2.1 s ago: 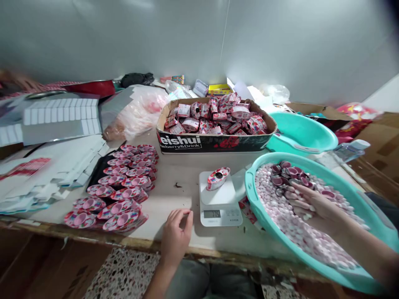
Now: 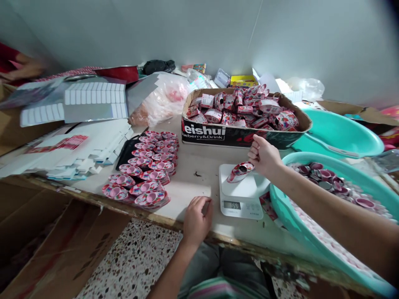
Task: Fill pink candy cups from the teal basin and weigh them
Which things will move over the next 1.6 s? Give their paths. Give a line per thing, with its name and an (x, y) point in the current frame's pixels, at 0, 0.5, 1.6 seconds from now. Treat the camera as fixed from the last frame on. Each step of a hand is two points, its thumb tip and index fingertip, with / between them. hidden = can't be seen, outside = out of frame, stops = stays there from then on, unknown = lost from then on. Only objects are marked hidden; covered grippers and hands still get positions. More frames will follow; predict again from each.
right hand: (252, 136)/(259, 148) (260, 136)/(264, 148) (247, 137)/(250, 150)

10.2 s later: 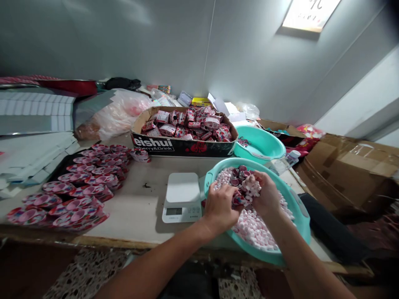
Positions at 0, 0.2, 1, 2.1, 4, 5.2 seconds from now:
pink patterned candy cup: (239, 199) (238, 198) (238, 198) (244, 192) (234, 200) (239, 194)
handful of pale pink candies: (252, 187) (251, 186) (247, 184) (260, 178) hidden (257, 179)

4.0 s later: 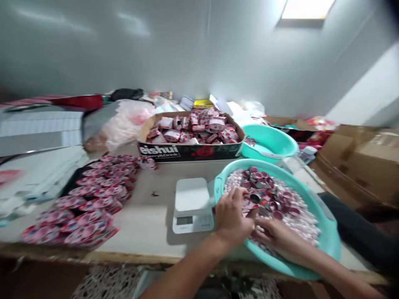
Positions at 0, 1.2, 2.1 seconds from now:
pink patterned candy cup: (249, 205) (255, 199) (252, 200)
handful of pale pink candies: hidden (273, 181) (260, 182)
right hand: (252, 230)/(260, 237) (270, 171)/(272, 173) (263, 167)/(266, 177)

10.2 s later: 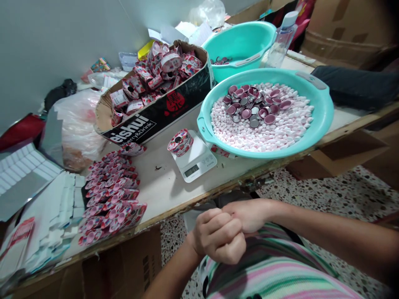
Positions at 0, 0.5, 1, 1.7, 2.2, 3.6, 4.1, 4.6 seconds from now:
left hand: (237, 237)/(239, 246) (236, 235)/(240, 244) (237, 234)/(243, 241) (239, 235)/(244, 243) (242, 221)/(223, 207) (155, 193)/(161, 192) (156, 195)/(161, 194) (158, 194)/(162, 195)

